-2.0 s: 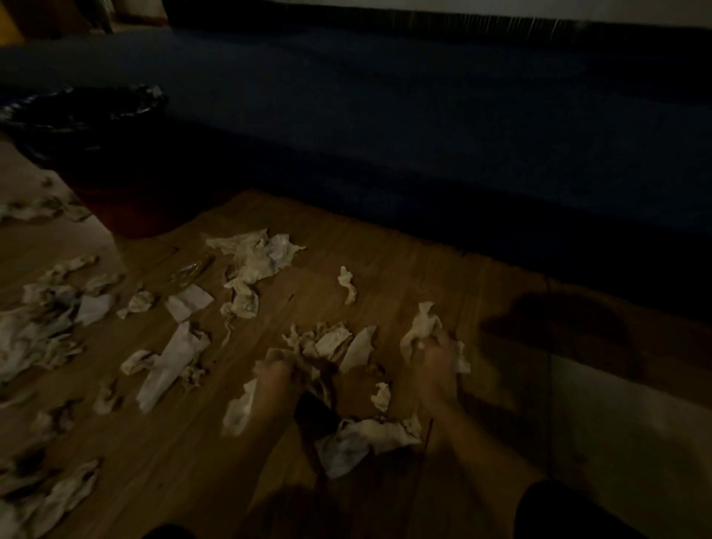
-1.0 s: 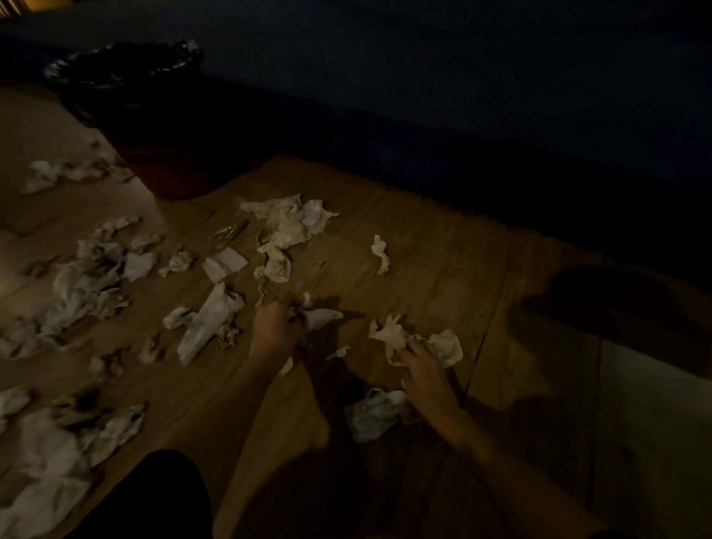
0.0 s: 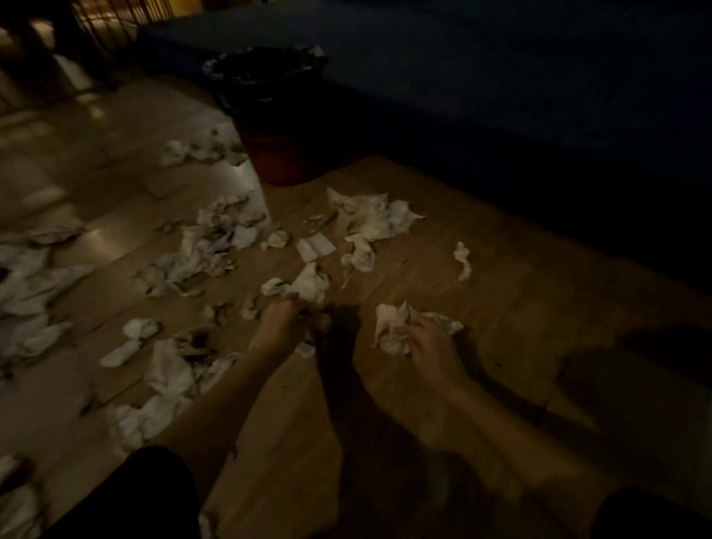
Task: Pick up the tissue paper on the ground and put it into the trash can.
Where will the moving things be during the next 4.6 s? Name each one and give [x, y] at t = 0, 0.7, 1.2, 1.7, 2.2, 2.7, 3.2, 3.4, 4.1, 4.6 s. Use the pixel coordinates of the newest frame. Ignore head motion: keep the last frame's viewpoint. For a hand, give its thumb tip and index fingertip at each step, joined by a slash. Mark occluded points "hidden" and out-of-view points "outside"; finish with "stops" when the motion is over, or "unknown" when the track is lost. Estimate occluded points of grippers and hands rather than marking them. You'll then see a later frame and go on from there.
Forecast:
crumpled white tissue wad: [308, 325] [170, 111] [238, 45] [251, 8] hidden hidden hidden hidden hidden hidden
crumpled white tissue wad: [400, 328] [238, 114] [259, 46] [271, 42] hidden hidden hidden hidden hidden hidden
small twisted tissue: [462, 260] hidden hidden hidden hidden hidden [386, 205] [352, 216] [347, 232] [328, 241]
large crumpled tissue bunch: [374, 214] [374, 214] [374, 214] [374, 214] [374, 214] [374, 214] [340, 207] [301, 218] [304, 233] [264, 242]
left hand: [309, 322]/[316, 320] [171, 125]/[179, 129] [233, 48]/[240, 48] [257, 11]/[257, 12] [334, 131]/[338, 128] [397, 230]/[404, 217] [327, 199]/[329, 200] [283, 207]/[285, 210] [309, 248]/[315, 240] [260, 244]/[263, 241]
right hand: [410, 331]/[400, 326] [252, 112]/[248, 107] [264, 43]/[266, 44] [280, 44]/[275, 44] [351, 122]/[349, 123] [447, 268]/[449, 252] [390, 208]/[384, 207] [353, 216]/[351, 214] [346, 235]/[343, 235] [332, 243]/[324, 242]

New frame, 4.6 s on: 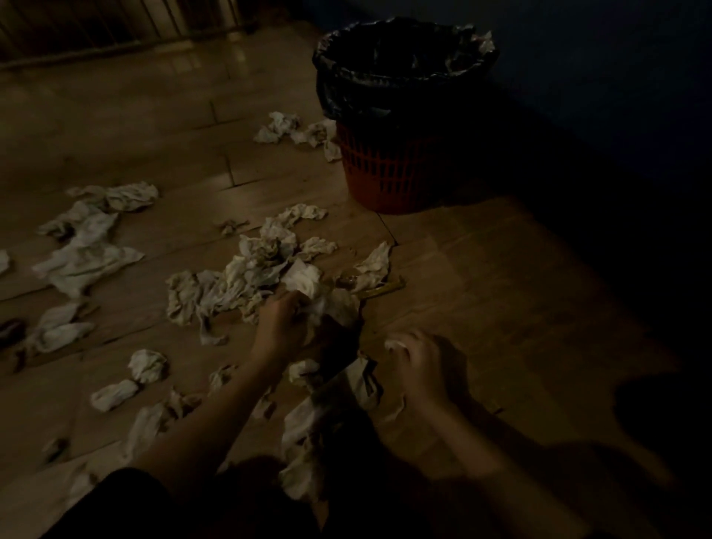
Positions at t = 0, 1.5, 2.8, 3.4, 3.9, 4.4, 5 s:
small twisted tissue: [394, 345] [390, 385] hidden hidden hidden hidden hidden
large crumpled tissue bunch: [317, 298] [326, 326] hidden hidden hidden hidden hidden
bundle of stained tissues: [245, 272] [245, 272] [245, 272] [270, 254] [237, 274] [223, 290] [208, 342]
left hand: [304, 314]/[308, 312] [321, 329]/[326, 315] [301, 141]/[307, 127] [277, 285]/[286, 278] [221, 295]/[221, 296] [271, 318]/[258, 305] [218, 386]/[225, 347]
right hand: [400, 344]/[389, 337] [402, 398]/[387, 393] [373, 100]/[368, 99] [342, 287]/[332, 294] [328, 251]/[318, 254] [295, 290]/[292, 292] [299, 428]/[286, 417]

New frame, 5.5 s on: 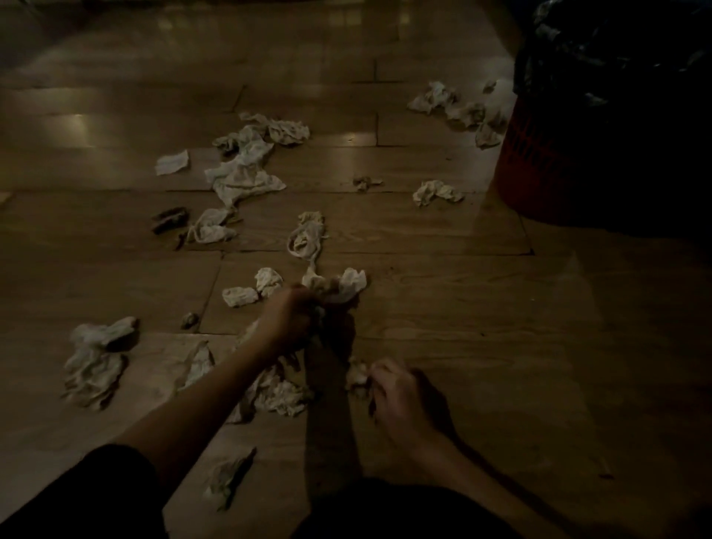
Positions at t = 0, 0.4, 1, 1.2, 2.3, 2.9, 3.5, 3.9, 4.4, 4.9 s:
bundle of stained tissues: [332, 289] [230, 299] [184, 337] [188, 328] outside [618, 39] hidden hidden hidden hidden
ragged tissue piece: [306, 236] [306, 236] [306, 236] [306, 236] [306, 236] [306, 236] [306, 236] [306, 236] [306, 236] [301, 252]
small tissue wad: [268, 281] [268, 281] [268, 281] hidden hidden hidden hidden hidden [251, 292] hidden
left hand: [312, 319]/[323, 304] [202, 322]/[211, 303] [185, 381]/[185, 358] [183, 347]/[183, 325] outside [607, 39]/outside [510, 96]/[533, 88] [434, 184]/[446, 169] [242, 317]/[248, 302] [251, 303]/[257, 305]
right hand: [372, 377]/[361, 380] [289, 310]/[273, 301] [266, 318]/[254, 306] [262, 283]/[254, 263] outside [651, 53]/[642, 38] [664, 9]/[644, 13] [609, 46]/[605, 29] [311, 264]/[309, 237] [299, 261]/[291, 245]

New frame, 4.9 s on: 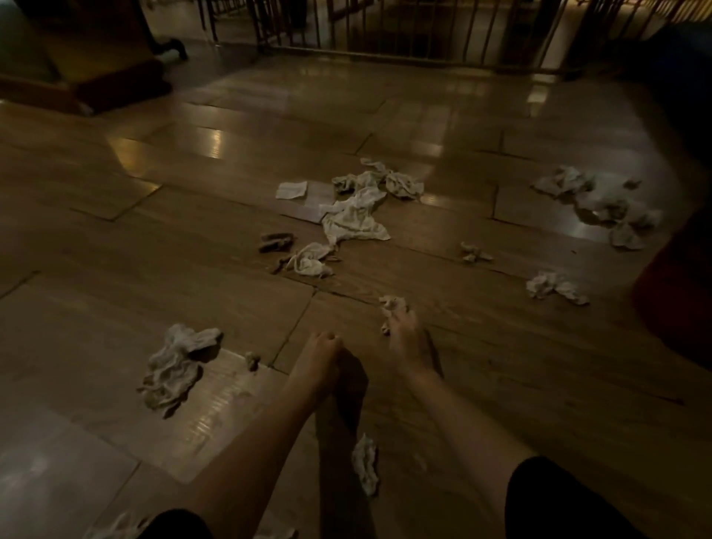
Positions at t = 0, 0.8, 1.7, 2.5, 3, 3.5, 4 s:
ragged tissue piece: [392, 311] [412, 455] [247, 530] [166, 367] [266, 343] outside outside
small tissue wad: hidden hidden [117, 532] [89, 486] [165, 356] [646, 168] outside
left hand: [332, 353]/[337, 357] [295, 411]/[303, 402] [134, 514]/[146, 501] [82, 488]/[102, 475] [162, 355]/[168, 356] [611, 209]/[626, 203] outside
right hand: [392, 323]/[387, 303] [415, 487]/[395, 482] outside [156, 367]/[163, 347] [271, 355]/[266, 353] outside outside

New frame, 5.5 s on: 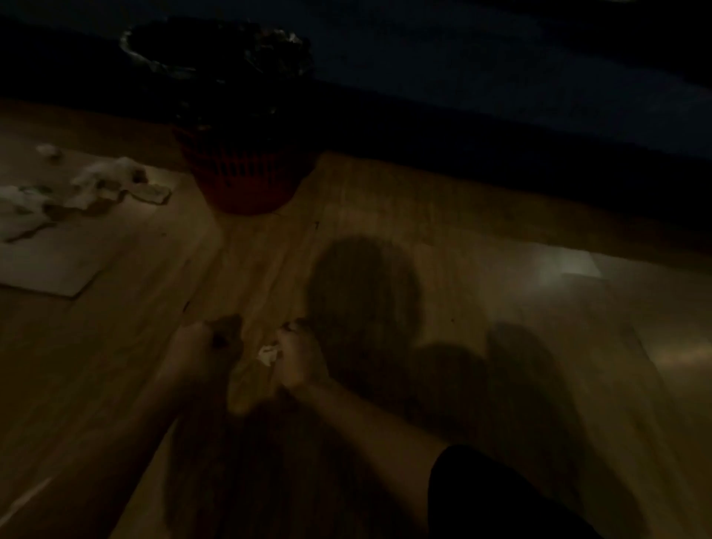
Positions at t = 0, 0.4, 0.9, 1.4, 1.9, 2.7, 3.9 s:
small curled tissue: [269, 355] [171, 508] outside [59, 430] outside hidden hidden
left hand: [238, 342]/[236, 341] outside/[118, 536] outside outside outside outside outside
right hand: [267, 351]/[275, 347] [192, 513]/[171, 510] outside [51, 424]/[39, 423] outside outside outside

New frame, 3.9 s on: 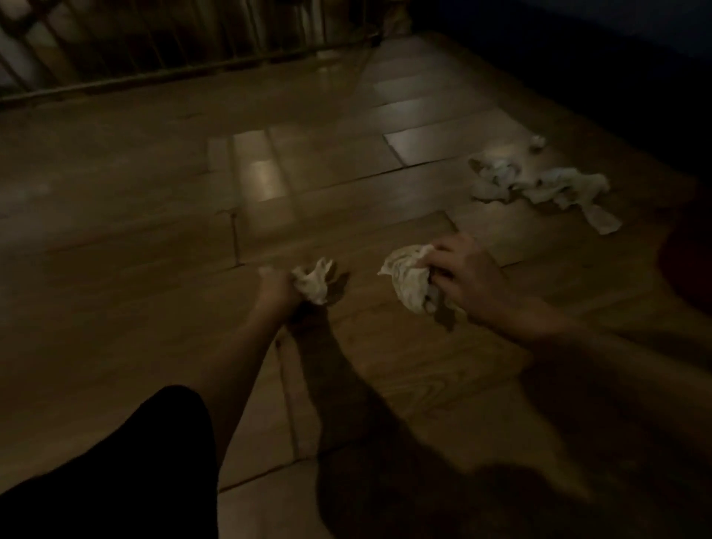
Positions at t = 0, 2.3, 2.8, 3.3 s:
large wrinkled white tissue: [313, 281] hidden hidden [544, 132]
crumpled beige tissue bunch: [412, 278] [533, 187] [563, 200] [573, 199]
right hand: [432, 276]/[420, 267] [542, 174]/[544, 175] [586, 197]/[579, 193] [598, 186]/[596, 191]

